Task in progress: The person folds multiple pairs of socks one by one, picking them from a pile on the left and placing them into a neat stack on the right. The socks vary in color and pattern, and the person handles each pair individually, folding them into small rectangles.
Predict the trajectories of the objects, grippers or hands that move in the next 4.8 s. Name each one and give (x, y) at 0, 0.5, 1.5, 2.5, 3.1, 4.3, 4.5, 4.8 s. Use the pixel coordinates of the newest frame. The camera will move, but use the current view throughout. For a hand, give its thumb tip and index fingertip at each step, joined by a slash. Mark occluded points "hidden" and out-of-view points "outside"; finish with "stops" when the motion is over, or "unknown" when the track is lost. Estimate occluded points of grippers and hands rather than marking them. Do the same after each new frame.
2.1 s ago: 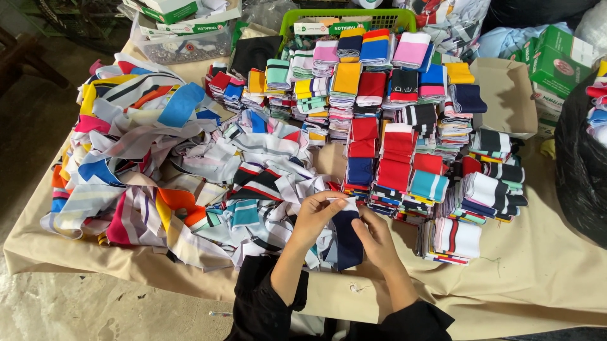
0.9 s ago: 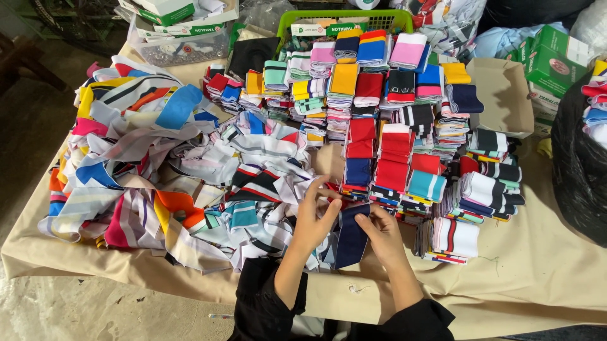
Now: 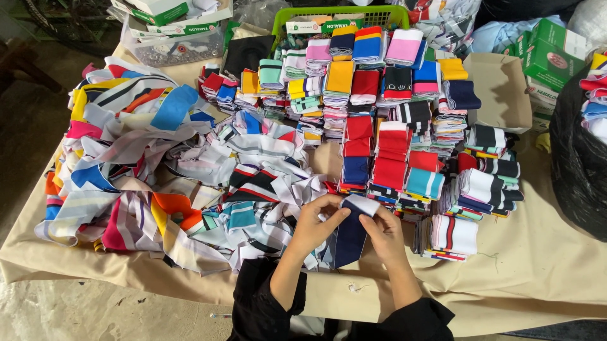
navy sock with white band: (352, 230) (354, 234) (353, 232) (357, 232) (350, 229) (341, 226) stops
left hand: (350, 210)/(348, 206) (345, 210)/(356, 203) (347, 205)/(356, 199) (359, 212)/(359, 208) (353, 211)/(353, 202) (343, 201)/(349, 197) (345, 203)/(349, 198) (350, 205)/(354, 200)
right hand: (359, 214)/(356, 210) (367, 211)/(360, 220) (363, 211)/(356, 202) (372, 208)/(362, 201) (363, 212)/(357, 208) (356, 220)/(356, 198) (349, 220)/(348, 210) (348, 221)/(347, 211)

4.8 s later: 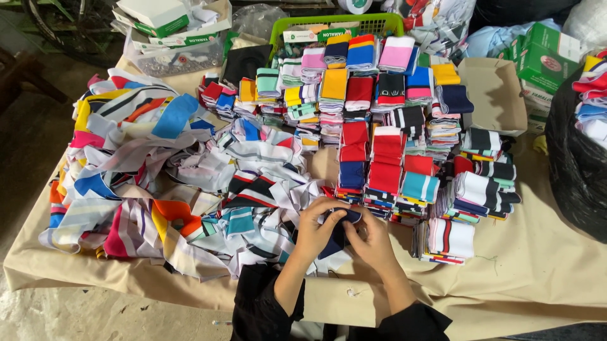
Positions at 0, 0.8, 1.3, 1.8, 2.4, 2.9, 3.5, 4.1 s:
navy sock with white band: (338, 228) (348, 224) (346, 222) (349, 219) (351, 227) (356, 219) (351, 223) (348, 214)
left hand: (345, 209)/(350, 204) (339, 194)/(351, 194) (346, 207)/(350, 202) (356, 223)/(352, 198) (344, 211)/(354, 202) (354, 219)/(348, 194) (344, 213)/(349, 198) (344, 208)/(351, 196)
right hand: (345, 225)/(344, 214) (364, 211)/(355, 212) (367, 217)/(359, 194) (365, 213)/(357, 206) (373, 214)/(361, 204) (364, 213)/(360, 206) (367, 218)/(356, 215) (353, 221)/(347, 208)

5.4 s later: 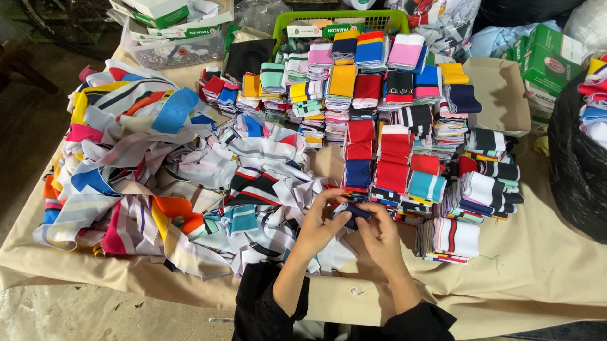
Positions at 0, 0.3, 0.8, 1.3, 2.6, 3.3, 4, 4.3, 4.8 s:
navy sock with white band: (354, 213) (353, 211) (356, 214) (401, 175) (394, 177) stops
yellow and white sock with purple stripe: hidden hidden hidden hidden hidden hidden (221, 185) (255, 195) (285, 197)
black sock with red and white stripes: (252, 188) (252, 188) (252, 188) (252, 188) (244, 187) (274, 186) (278, 199) (259, 199) (259, 199)
left hand: (350, 215)/(344, 192) (349, 211)/(345, 204) (351, 212)/(347, 211) (339, 203)/(344, 194) (281, 188)/(271, 175) (292, 191)/(276, 182) (260, 179)/(253, 176) (302, 196)/(303, 193) (326, 198)/(329, 191)
right hand: (360, 218)/(361, 205) (358, 218)/(360, 202) (366, 215)/(362, 207) (420, 175)/(418, 167) (354, 215)/(341, 212) (350, 217)/(336, 214) (347, 218)/(335, 216) (336, 224)/(334, 199) (383, 224)/(378, 217)

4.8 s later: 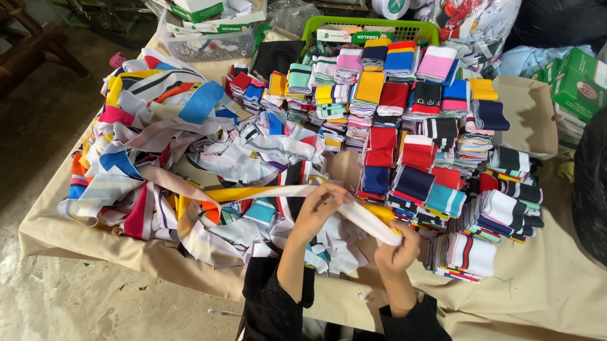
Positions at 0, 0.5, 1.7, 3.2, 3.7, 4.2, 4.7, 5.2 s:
yellow and white sock with purple stripe: (303, 192) (300, 197) (304, 205) (347, 222) (349, 210) (354, 233) (358, 229) (372, 236)
left hand: (344, 197)/(348, 190) (332, 210)/(342, 188) (348, 221)/(363, 201) (297, 188)/(282, 169) (341, 236)/(333, 183) (337, 204)/(308, 178) (327, 196)/(319, 176) (343, 200)/(329, 181)
right hand: (398, 229)/(393, 222) (363, 231)/(355, 221) (354, 227)/(355, 228) (397, 227)/(390, 228) (340, 235)/(340, 229) (360, 231)/(356, 240) (378, 226)/(371, 225) (387, 224)/(392, 214)

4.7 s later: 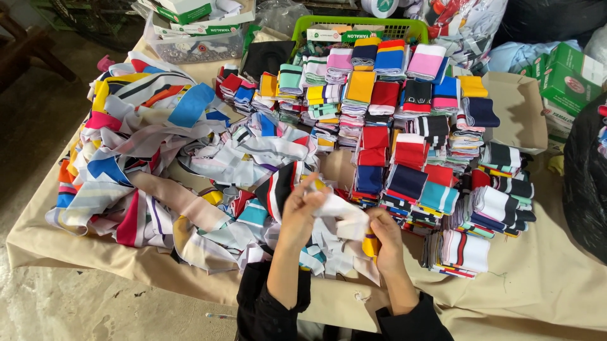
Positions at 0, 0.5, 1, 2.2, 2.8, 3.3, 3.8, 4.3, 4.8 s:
yellow and white sock with purple stripe: (353, 227) (367, 233) (371, 239) (360, 244) stops
left hand: (320, 195)/(312, 175) (337, 198)/(323, 180) (337, 210)/(350, 200) (345, 213)/(344, 184) (335, 206)/(344, 188) (351, 215)/(353, 192) (349, 215)/(351, 188) (350, 214)/(346, 185) (349, 218)/(347, 219)
right hand: (372, 223)/(366, 222) (382, 221)/(386, 212) (382, 230)/(387, 223) (362, 225)/(369, 222) (360, 224)/(353, 217) (358, 219)/(365, 204) (355, 220)/(359, 204) (358, 217)/(355, 220) (368, 222)/(366, 223)

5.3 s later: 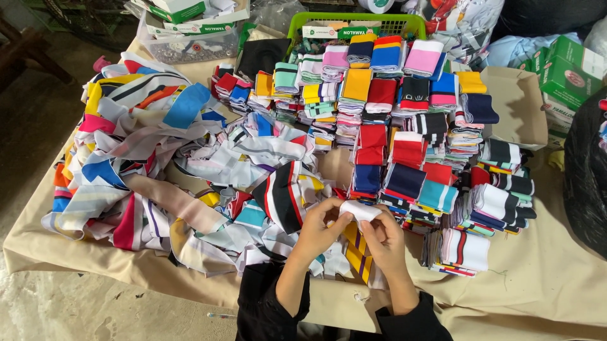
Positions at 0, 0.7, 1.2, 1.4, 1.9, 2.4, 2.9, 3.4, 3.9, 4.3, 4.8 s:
yellow and white sock with purple stripe: (358, 242) (357, 243) (357, 242) (356, 243) (357, 241) (356, 242) (351, 229) (327, 221) (328, 215) (351, 225) (351, 220)
left hand: (353, 215)/(353, 207) (345, 214)/(355, 206) (345, 208)/(355, 204) (344, 206)/(354, 205) (354, 212)/(361, 205) (354, 208)/(359, 204) (329, 199)/(335, 194) (288, 185)/(297, 181) (301, 188)/(302, 184) (352, 209)/(356, 207) (345, 203)/(351, 201)
right hand: (361, 219)/(359, 216) (376, 218)/(367, 212) (374, 216)/(362, 213) (373, 216)/(360, 215) (376, 214)/(362, 210) (377, 218)/(366, 203) (348, 229)/(345, 224) (346, 237)/(341, 228) (349, 231)/(348, 213) (354, 227)/(361, 199) (348, 226)/(349, 218)

